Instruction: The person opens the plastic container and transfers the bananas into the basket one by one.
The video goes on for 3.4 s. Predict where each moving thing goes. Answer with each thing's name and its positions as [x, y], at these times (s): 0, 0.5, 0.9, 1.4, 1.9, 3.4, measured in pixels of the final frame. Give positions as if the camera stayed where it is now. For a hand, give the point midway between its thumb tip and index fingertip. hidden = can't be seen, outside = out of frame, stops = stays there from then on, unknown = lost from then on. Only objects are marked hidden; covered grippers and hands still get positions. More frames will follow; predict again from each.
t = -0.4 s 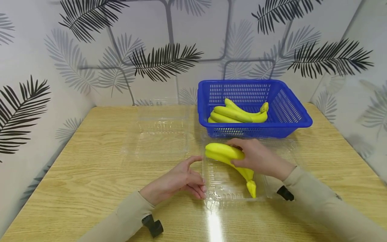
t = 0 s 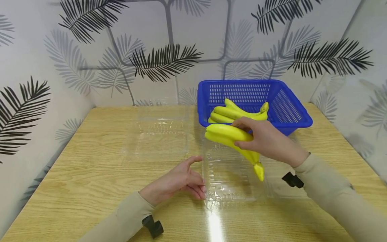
yellow banana bunch: [237, 140] [251, 96] [251, 90] [245, 103] stops
right hand: [230, 135] [245, 96] [245, 91] [241, 103] [242, 104] [252, 103]

